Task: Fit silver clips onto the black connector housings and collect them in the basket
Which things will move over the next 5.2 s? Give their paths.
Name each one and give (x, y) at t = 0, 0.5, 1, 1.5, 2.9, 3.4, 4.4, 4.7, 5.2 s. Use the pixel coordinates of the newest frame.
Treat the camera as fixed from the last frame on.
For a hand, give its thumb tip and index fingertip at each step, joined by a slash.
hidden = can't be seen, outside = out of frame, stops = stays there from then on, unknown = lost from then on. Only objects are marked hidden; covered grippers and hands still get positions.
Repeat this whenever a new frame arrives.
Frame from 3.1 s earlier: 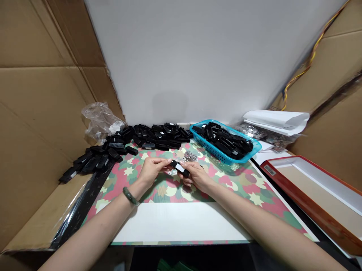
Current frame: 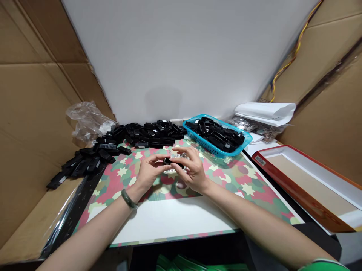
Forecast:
black connector housing: (168, 161) (169, 165) (174, 164) (176, 163) (167, 166) (163, 168) (167, 170) stops
left hand: (173, 165)/(170, 158) (173, 168)/(172, 160) (171, 167)/(170, 157) (164, 157)/(167, 157) (170, 163)/(168, 156) (170, 163)/(170, 162) (163, 157)/(166, 169) (163, 157)/(165, 170) (167, 159)/(169, 161)
right hand: (174, 163)/(169, 163) (170, 168)/(165, 162) (171, 169)/(167, 155) (171, 167)/(168, 161) (170, 164)/(167, 167) (168, 168)/(163, 176) (169, 164)/(163, 170) stops

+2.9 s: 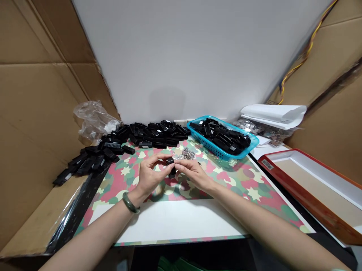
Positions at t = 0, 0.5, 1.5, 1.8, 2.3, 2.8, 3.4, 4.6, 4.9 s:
left hand: (174, 164)/(172, 157) (174, 164)/(174, 162) (168, 157)/(170, 170) (167, 158)/(169, 171) (171, 160)/(173, 162) (172, 160)/(172, 157) (168, 164)/(167, 157) (164, 171)/(165, 168) (166, 167)/(163, 172)
right hand: (175, 165)/(171, 168) (172, 169)/(167, 177) (173, 165)/(167, 171) (173, 165)/(167, 170) (173, 165)/(167, 171) (170, 169)/(172, 164) (172, 175)/(171, 163) (171, 177)/(169, 172) (175, 173)/(172, 171)

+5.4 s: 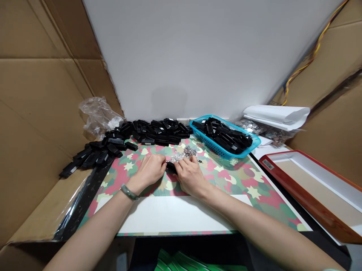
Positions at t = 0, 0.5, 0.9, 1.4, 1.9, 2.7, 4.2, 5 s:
black connector housing: (172, 167) (180, 160) (182, 157) (174, 158) (171, 157) (172, 157) (178, 157) (180, 158)
left hand: (163, 162)/(162, 168) (164, 157)/(162, 163) (165, 160)/(170, 159) (172, 163)/(172, 155) (169, 160)/(171, 154) (170, 159)/(172, 153) (175, 161)/(178, 157) (176, 158)/(179, 156)
right hand: (182, 169)/(177, 169) (181, 162)/(181, 161) (181, 160)/(181, 156) (180, 161)/(182, 156) (187, 156)/(186, 156) (187, 150)/(188, 154) (175, 158)/(176, 162) (183, 153)/(178, 159)

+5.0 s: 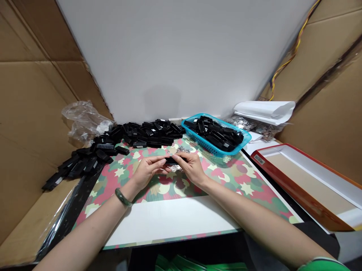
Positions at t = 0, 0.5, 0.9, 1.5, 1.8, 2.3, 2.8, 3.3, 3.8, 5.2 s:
black connector housing: (171, 160) (171, 160) (167, 165) (169, 168) (169, 169) (169, 169) (171, 165) (171, 165) (170, 162) (168, 158)
left hand: (167, 160)/(170, 157) (169, 165)/(170, 154) (169, 168)/(171, 162) (169, 171)/(171, 167) (169, 172)/(171, 169) (168, 172)/(171, 169) (166, 169)/(168, 160) (163, 167)/(162, 155) (162, 164)/(160, 153) (164, 162)/(164, 153)
right hand: (173, 155)/(170, 161) (174, 155)/(171, 157) (171, 169)/(165, 165) (169, 174)/(163, 171) (169, 174)/(162, 172) (168, 175)/(163, 173) (168, 171)/(165, 159) (169, 168)/(167, 161) (168, 168)/(167, 158) (172, 160)/(169, 155)

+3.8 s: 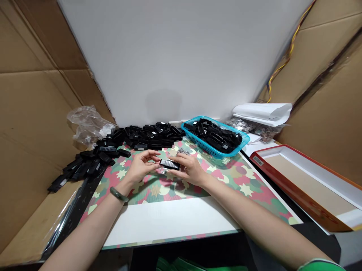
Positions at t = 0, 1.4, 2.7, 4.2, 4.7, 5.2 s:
black connector housing: hidden hidden hidden (151, 147) (163, 155) (164, 156)
left hand: (162, 165)/(160, 155) (164, 164)/(163, 155) (160, 148)/(160, 148) (156, 146)/(154, 143) (156, 154)/(158, 149) (157, 158)/(159, 149)
right hand: (168, 170)/(167, 160) (171, 161)/(169, 157) (220, 121)/(203, 131) (178, 160)/(175, 162) (176, 160)/(174, 162) (174, 162)/(174, 163)

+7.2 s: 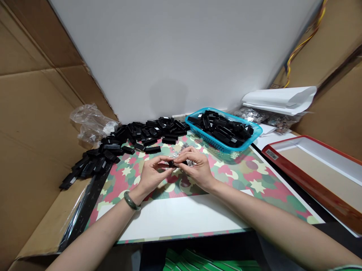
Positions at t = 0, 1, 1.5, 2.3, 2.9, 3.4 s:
right hand: (176, 161)/(175, 164) (178, 165)/(172, 161) (178, 156)/(174, 161) (179, 158)/(173, 155) (175, 171)/(169, 167) (175, 173)/(169, 170)

